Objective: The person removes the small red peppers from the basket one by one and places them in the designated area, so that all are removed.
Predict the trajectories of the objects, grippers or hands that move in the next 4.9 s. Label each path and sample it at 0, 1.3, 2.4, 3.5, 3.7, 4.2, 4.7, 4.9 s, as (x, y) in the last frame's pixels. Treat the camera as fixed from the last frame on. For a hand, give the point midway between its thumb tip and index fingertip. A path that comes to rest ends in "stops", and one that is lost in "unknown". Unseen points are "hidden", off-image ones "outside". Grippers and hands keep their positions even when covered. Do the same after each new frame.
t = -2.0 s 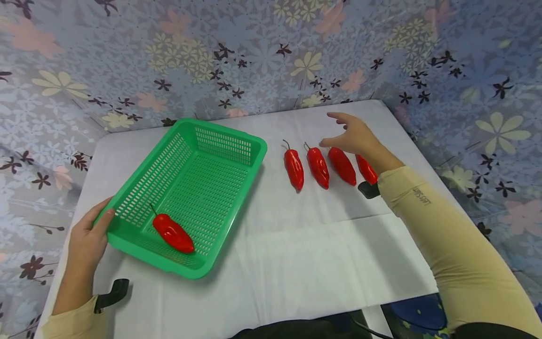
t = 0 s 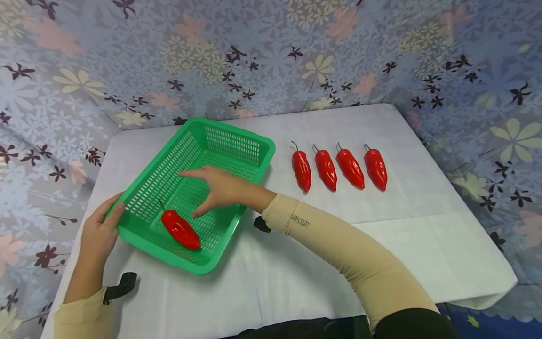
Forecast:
red pepper: (180, 230) (180, 230) (178, 238) (182, 206) (191, 189) (229, 164) (272, 149) (286, 146)
right hand: (193, 195) (179, 231) (180, 237) (186, 201) (196, 186) (234, 158) (277, 144) (292, 142)

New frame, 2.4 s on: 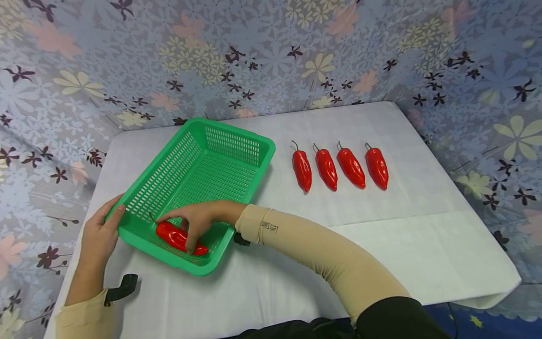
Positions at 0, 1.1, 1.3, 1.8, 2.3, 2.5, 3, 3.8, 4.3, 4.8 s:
red pepper: (179, 238) (182, 206) (190, 190) (229, 164) (271, 149) (286, 145) (340, 141) (396, 152) (398, 164) hidden
right hand: (180, 237) (185, 201) (195, 186) (233, 158) (277, 144) (292, 141) (344, 136) (396, 144) (400, 157) unknown

